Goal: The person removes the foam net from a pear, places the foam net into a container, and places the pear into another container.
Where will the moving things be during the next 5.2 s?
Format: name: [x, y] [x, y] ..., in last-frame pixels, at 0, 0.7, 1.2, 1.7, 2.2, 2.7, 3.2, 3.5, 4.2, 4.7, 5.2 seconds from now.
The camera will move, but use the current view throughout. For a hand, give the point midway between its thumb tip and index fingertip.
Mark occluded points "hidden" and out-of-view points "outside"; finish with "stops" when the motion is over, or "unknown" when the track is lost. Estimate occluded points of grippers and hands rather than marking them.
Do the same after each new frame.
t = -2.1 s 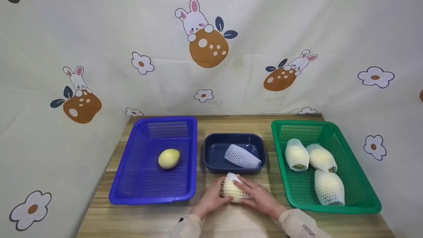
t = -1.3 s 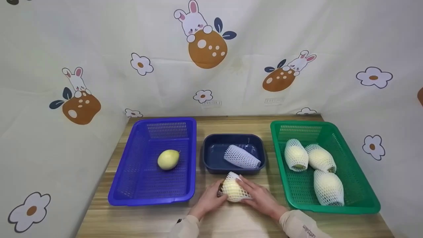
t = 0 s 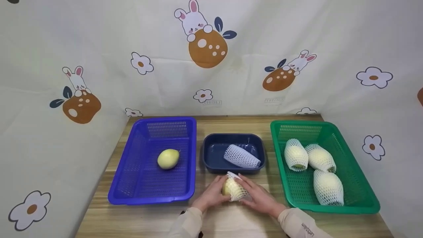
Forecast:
yellow pear: [233, 188] [233, 188] [233, 189] [231, 189] [230, 188] [224, 181] [210, 163] [199, 154] [175, 139] [163, 147] [154, 153]
white foam net: [237, 188] [238, 188] [238, 188] [243, 192] [244, 192] [243, 182] [243, 161] [242, 146] [239, 131] [239, 133] [238, 137]
left hand: [228, 188] [230, 190] [230, 190] [230, 191] [229, 191] [223, 181] [208, 164] [198, 154] [174, 140] [161, 147] [151, 153]
right hand: [235, 191] [236, 192] [236, 191] [242, 189] [244, 191] [247, 181] [247, 162] [245, 148] [241, 135] [241, 137] [240, 142]

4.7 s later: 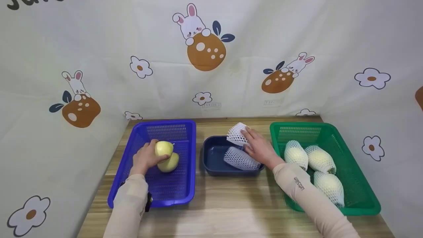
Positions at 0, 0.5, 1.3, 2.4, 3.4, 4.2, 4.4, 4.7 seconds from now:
yellow pear: [163, 150] [154, 157] [150, 170] [152, 174] [145, 182] stops
white foam net: [239, 135] [238, 139] [238, 147] [238, 147] [242, 149] stops
left hand: [161, 151] [151, 156] [146, 167] [148, 172] [159, 157] [190, 153] [194, 159] [195, 164]
right hand: [241, 140] [239, 144] [234, 155] [235, 155] [243, 146] [267, 139] [277, 141] [294, 145]

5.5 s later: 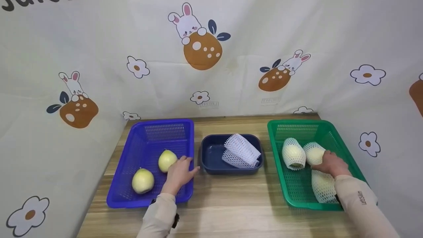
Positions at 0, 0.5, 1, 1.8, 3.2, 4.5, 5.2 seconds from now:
yellow pear: [317, 156] [316, 156] [315, 155] [313, 154] [316, 136] [238, 174] [233, 183]
white foam net: [315, 154] [314, 154] [313, 153] [311, 152] [314, 138] [234, 174] [231, 182]
right hand: [316, 163] [318, 161] [314, 157] [312, 158] [313, 137] [237, 176] [233, 185]

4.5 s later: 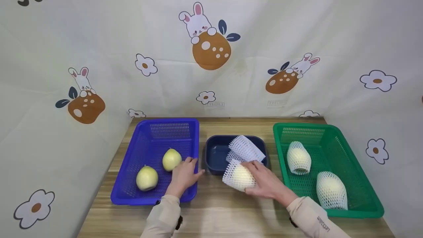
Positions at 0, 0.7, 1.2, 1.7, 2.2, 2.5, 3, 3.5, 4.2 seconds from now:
yellow pear: [243, 176] [238, 184] [238, 187] stops
white foam net: [240, 176] [235, 183] [235, 186] [235, 187] [236, 189] [238, 190] [239, 190] stops
left hand: [198, 167] [198, 167] [198, 167] [214, 170] [226, 187] [231, 191] [231, 190] stops
right hand: [241, 178] [236, 186] [236, 190] [237, 191] [236, 193] [237, 196] [238, 197] [240, 194] [241, 195]

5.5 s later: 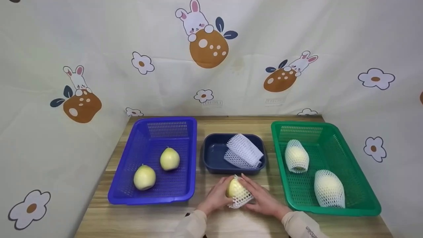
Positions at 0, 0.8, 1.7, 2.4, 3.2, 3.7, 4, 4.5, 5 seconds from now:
yellow pear: [237, 189] [236, 189] [231, 190] [228, 185] [204, 164] [188, 155] [179, 149] [170, 149] [167, 154]
white foam net: [241, 192] [241, 194] [244, 192] [246, 179] [247, 153] [249, 141] [249, 133] [244, 126] [242, 126]
left hand: [231, 190] [231, 192] [230, 193] [227, 187] [202, 166] [187, 157] [178, 151] [169, 151] [164, 155]
right hand: [239, 194] [239, 193] [247, 191] [251, 176] [253, 151] [253, 142] [253, 134] [249, 127] [248, 126]

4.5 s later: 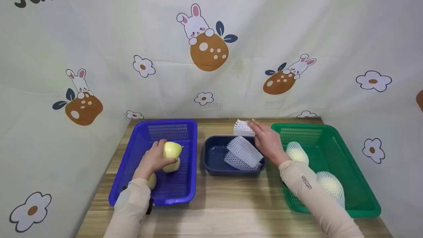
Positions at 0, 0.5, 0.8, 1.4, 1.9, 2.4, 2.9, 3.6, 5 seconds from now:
yellow pear: [171, 151] [168, 156] [167, 158] [166, 168] [166, 177] [170, 180] [169, 181] stops
white foam net: [245, 128] [242, 128] [240, 128] [234, 141] [236, 149] [236, 151] [236, 151] [238, 153] [240, 154]
left hand: [170, 152] [165, 157] [165, 160] [164, 168] [165, 174] [167, 179] [168, 179] [174, 167] [201, 157]
right hand: [249, 129] [248, 127] [245, 129] [239, 140] [237, 153] [237, 156] [238, 155] [244, 148] [298, 144]

